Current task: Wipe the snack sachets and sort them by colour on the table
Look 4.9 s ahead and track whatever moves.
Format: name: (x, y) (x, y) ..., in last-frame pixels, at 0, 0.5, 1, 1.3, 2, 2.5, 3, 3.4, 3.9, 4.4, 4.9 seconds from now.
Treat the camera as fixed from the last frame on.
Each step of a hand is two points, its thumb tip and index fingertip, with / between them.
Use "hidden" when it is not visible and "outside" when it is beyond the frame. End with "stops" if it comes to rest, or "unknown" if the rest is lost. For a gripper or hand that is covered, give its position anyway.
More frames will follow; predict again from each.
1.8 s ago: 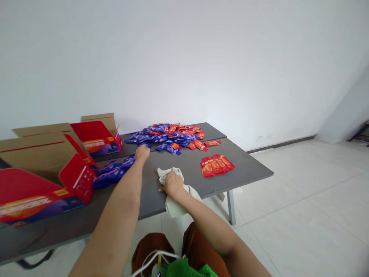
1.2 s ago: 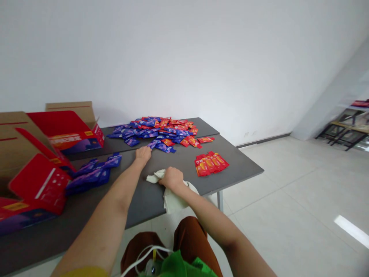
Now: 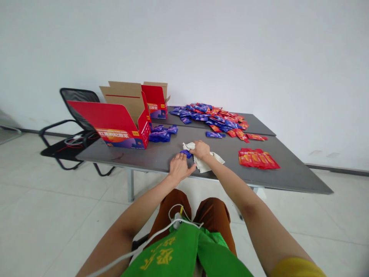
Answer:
white cloth: (205, 159) (199, 155) (209, 153) (202, 158) (207, 158) (205, 162) (206, 164) (210, 155) (210, 159) (214, 159) (216, 159)
blue snack sachet: (186, 154) (187, 152) (188, 149) (189, 154) (188, 148) (191, 157) (190, 159) (192, 154) (192, 156) (192, 151) (163, 130)
left hand: (195, 164)/(187, 155) (189, 162)/(187, 155) (187, 164)/(185, 155) (187, 162)/(186, 155) (185, 152)/(186, 152) (188, 157)/(191, 157) (188, 157)/(191, 155) (188, 157)/(189, 157) (188, 156)/(191, 157) (189, 153)/(188, 152) (160, 128)/(163, 126)
right hand: (191, 150)/(194, 146) (189, 146)/(191, 144) (197, 144)/(199, 141) (188, 151)/(188, 148) (198, 149)/(196, 146) (193, 150)/(195, 147) (192, 155)/(190, 153) (197, 145)/(199, 142) (195, 151)/(196, 147) (202, 147)/(207, 144) (205, 149)/(209, 146)

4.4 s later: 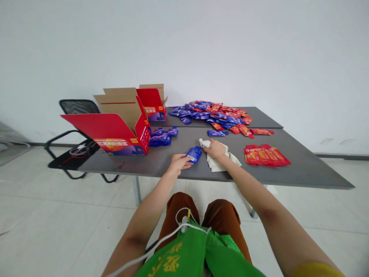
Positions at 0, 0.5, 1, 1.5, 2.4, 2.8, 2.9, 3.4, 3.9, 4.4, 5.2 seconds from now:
white cloth: (219, 159) (220, 160) (219, 162) (224, 166) (216, 172) (210, 166) (214, 163) (207, 164) (214, 161) (218, 157) (196, 168)
blue snack sachet: (194, 155) (161, 135) (164, 139) hidden hidden hidden hidden hidden hidden hidden hidden
blue snack sachet: (217, 133) (217, 133) (217, 133) (217, 133) (192, 161) (190, 160) (190, 160) (184, 161) (192, 159) (194, 157) (175, 162)
left hand: (191, 157)/(190, 155) (159, 132)/(162, 130) (163, 142)/(163, 139) (210, 131)/(211, 128) (193, 165)/(196, 156) unknown
right hand: (205, 149)/(210, 144) (207, 150)/(212, 146) (207, 150)/(212, 147) (209, 154)/(213, 149) (205, 158)/(206, 150) (194, 161)/(194, 153) (200, 156)/(199, 149) (196, 159)/(191, 152) (201, 151)/(200, 143) (204, 147)/(206, 143) (181, 163)/(179, 155)

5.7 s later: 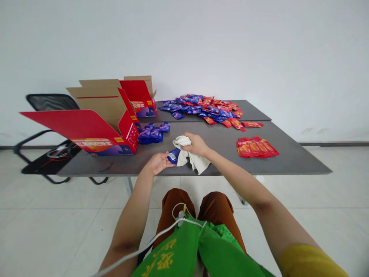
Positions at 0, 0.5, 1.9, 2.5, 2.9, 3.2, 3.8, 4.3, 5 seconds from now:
white cloth: (193, 156) (202, 153) (206, 157) (207, 157) (207, 158) (206, 158) (207, 160) (208, 158) (204, 154)
blue snack sachet: (174, 156) (177, 153) (151, 133) (152, 131) (152, 133) (153, 130) hidden hidden hidden
red snack sachet: (209, 120) (209, 120) (209, 120) (209, 120) (209, 120) (209, 120) (210, 120) (198, 126) (194, 141)
left hand: (170, 153)/(174, 154) (171, 153)/(175, 154) (157, 134)/(155, 131) (166, 139)/(164, 137) (161, 139)/(161, 136) (161, 136)/(161, 133) (207, 116)/(205, 121) (200, 126)/(198, 127) (187, 163)/(189, 158)
right hand: (182, 147)/(181, 141) (188, 145)/(189, 140) (197, 147)/(200, 141) (197, 147)/(200, 142) (197, 147)/(201, 141) (197, 148)/(201, 142) (200, 148)/(203, 142) (201, 147)/(204, 141) (190, 156)/(188, 147)

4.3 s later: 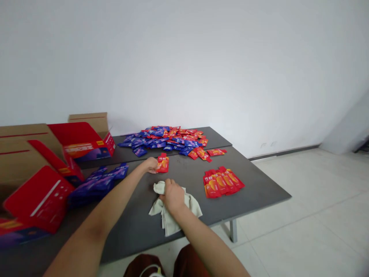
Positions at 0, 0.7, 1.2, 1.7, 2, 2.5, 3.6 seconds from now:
white cloth: (172, 210) (162, 211) (172, 203) (179, 201) (171, 215) (174, 196) (172, 207)
red snack sachet: (163, 164) (154, 189) (143, 219) (148, 210) (141, 218) (142, 216) (135, 220)
left hand: (163, 165)/(162, 165) (135, 236)/(141, 223) (135, 246)/(142, 223) (133, 238)/(145, 221) (131, 241)/(143, 225) (132, 225)/(129, 209) (128, 216)/(134, 217)
right hand: (162, 196)/(166, 186) (143, 219)/(141, 204) (154, 192)/(157, 182) (162, 196)/(165, 187) (150, 209)/(150, 197) (162, 182)/(162, 176) (153, 198)/(151, 190)

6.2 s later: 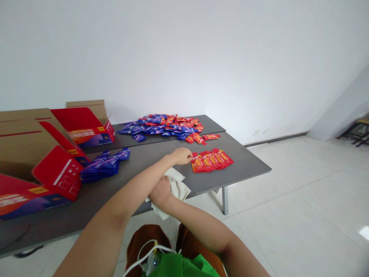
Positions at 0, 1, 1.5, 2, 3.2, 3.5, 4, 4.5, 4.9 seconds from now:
white cloth: hidden (185, 182) (182, 184) (173, 182) (164, 180) (162, 171) (170, 166) (166, 184) (161, 193)
blue snack sachet: hidden (175, 128) (164, 148) (146, 176) (142, 171) (145, 178) (144, 174) (135, 170) (144, 183)

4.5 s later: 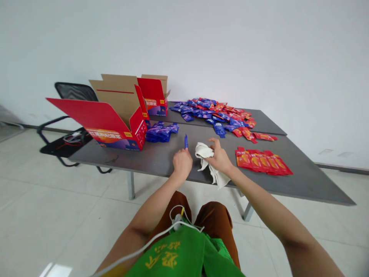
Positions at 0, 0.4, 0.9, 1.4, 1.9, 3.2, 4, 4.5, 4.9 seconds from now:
white cloth: (212, 165) (204, 170) (202, 168) (206, 162) (204, 165) (217, 166) (218, 173) (226, 171) (208, 180)
blue snack sachet: (186, 143) (191, 156) (189, 157) (186, 157) (184, 160) (168, 128) hidden hidden hidden
blue snack sachet: (219, 130) (219, 130) (219, 130) (219, 130) (219, 130) (219, 130) (223, 130) (205, 149) (201, 155)
left hand: (187, 149)/(187, 152) (183, 154)/(188, 157) (181, 157)/(189, 157) (182, 157)/(187, 156) (183, 160)/(188, 160) (173, 118)/(171, 120) (219, 126)/(222, 128) (204, 149)/(205, 150) (193, 160)/(200, 159)
right hand: (204, 155)/(208, 139) (190, 161)/(188, 153) (187, 161)/(187, 156) (195, 150)/(195, 149) (189, 155)/(191, 152) (207, 154)/(208, 148) (211, 165)/(211, 158) (220, 158)/(225, 149) (198, 167)/(197, 156)

